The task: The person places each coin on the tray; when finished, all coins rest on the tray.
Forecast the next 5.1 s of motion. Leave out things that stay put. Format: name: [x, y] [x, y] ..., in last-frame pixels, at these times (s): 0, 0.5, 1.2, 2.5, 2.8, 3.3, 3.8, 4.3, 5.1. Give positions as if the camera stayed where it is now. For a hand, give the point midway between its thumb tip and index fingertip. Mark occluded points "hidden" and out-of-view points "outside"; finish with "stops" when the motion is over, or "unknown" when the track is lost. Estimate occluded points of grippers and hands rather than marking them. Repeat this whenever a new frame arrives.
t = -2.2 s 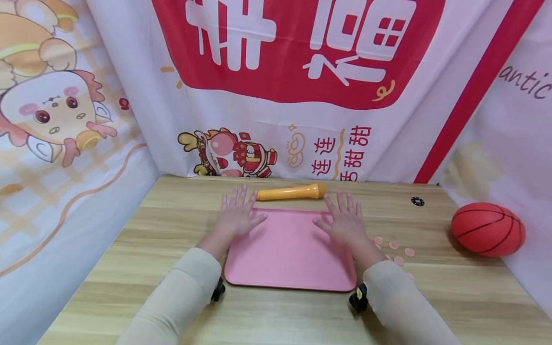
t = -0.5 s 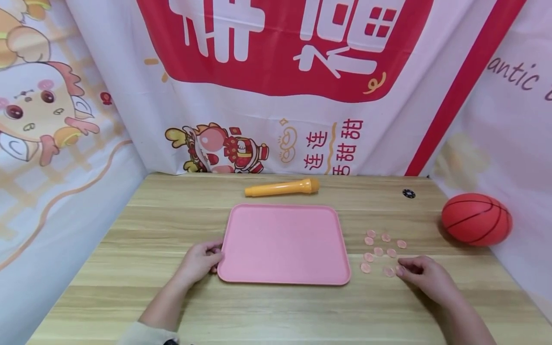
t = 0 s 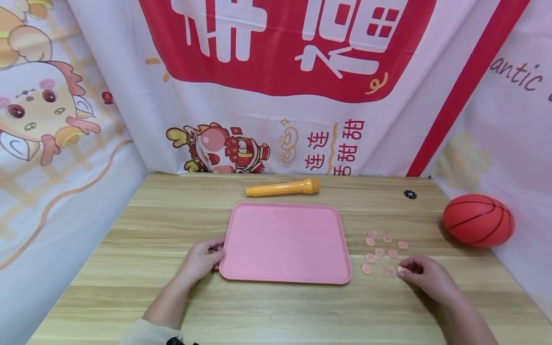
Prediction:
pink coin: [401, 270] [377, 249] [296, 221] [262, 223] stops
right hand: [393, 269] [367, 247] [291, 222] [256, 223] [257, 222] [287, 222] [340, 233] [375, 250] [381, 270]

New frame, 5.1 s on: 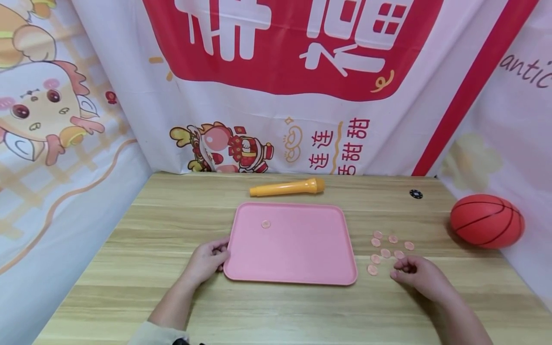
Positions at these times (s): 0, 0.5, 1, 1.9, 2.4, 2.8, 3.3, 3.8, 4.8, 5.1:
pink coin: [395, 273] [390, 267] [351, 240] [298, 222] [280, 223] stops
right hand: [387, 271] [380, 266] [345, 240] [292, 222] [275, 221] [273, 223] [273, 223] [278, 221] [344, 232] [355, 244]

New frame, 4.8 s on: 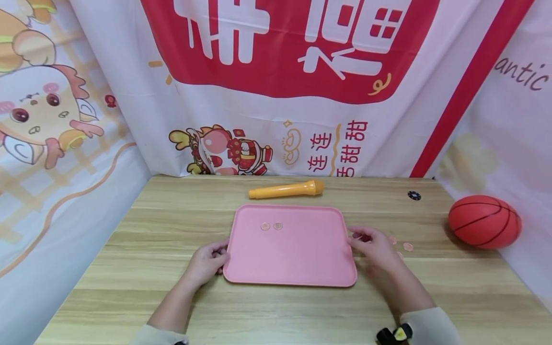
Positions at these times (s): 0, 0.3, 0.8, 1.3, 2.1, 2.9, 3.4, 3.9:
pink coin: [372, 271] [372, 271] [372, 271] [371, 270] [367, 262] [322, 225] [299, 221] [291, 225]
right hand: [343, 233] [354, 246] [362, 266] [363, 271] [359, 259] [316, 225] [294, 221] [285, 224]

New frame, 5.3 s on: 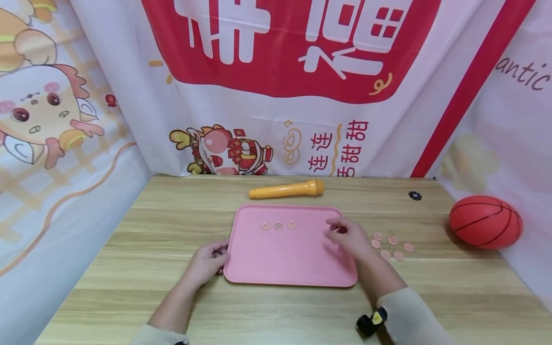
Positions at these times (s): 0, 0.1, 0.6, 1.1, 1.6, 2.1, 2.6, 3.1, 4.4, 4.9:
pink coin: [398, 256] [398, 256] [398, 255] [398, 255] [398, 255] [399, 254] [390, 246] [354, 228] [305, 225] [305, 224]
right hand: [322, 227] [328, 229] [365, 237] [386, 247] [391, 251] [393, 254] [381, 243] [347, 227] [300, 224] [300, 224]

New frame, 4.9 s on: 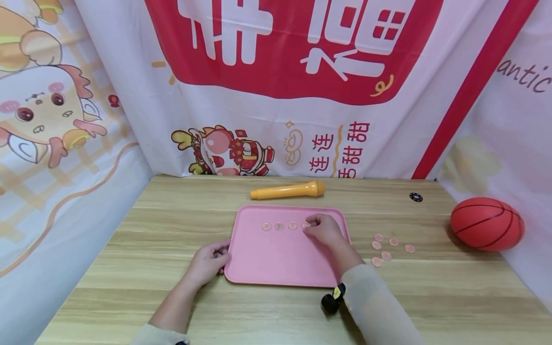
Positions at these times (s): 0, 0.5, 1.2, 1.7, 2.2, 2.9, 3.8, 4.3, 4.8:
pink coin: hidden hidden hidden hidden [376, 261] [377, 261] [356, 242] [333, 226] [320, 224]
right hand: [301, 225] [310, 225] [348, 233] [365, 242] [368, 256] [370, 263] [349, 239] [329, 225] [315, 223]

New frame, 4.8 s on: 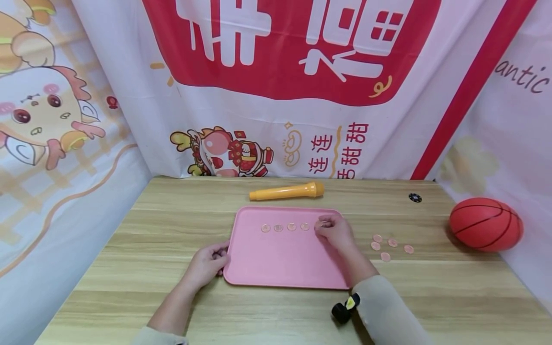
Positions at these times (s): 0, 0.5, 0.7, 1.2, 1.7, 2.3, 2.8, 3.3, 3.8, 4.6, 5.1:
pink coin: [409, 249] [409, 249] [409, 249] [409, 249] [409, 249] hidden hidden [409, 249] [410, 246] [380, 233] [333, 231]
right hand: [314, 224] [312, 226] [312, 226] [313, 225] [333, 222] [378, 226] [402, 236] [403, 242] [403, 244] [371, 232] [328, 231]

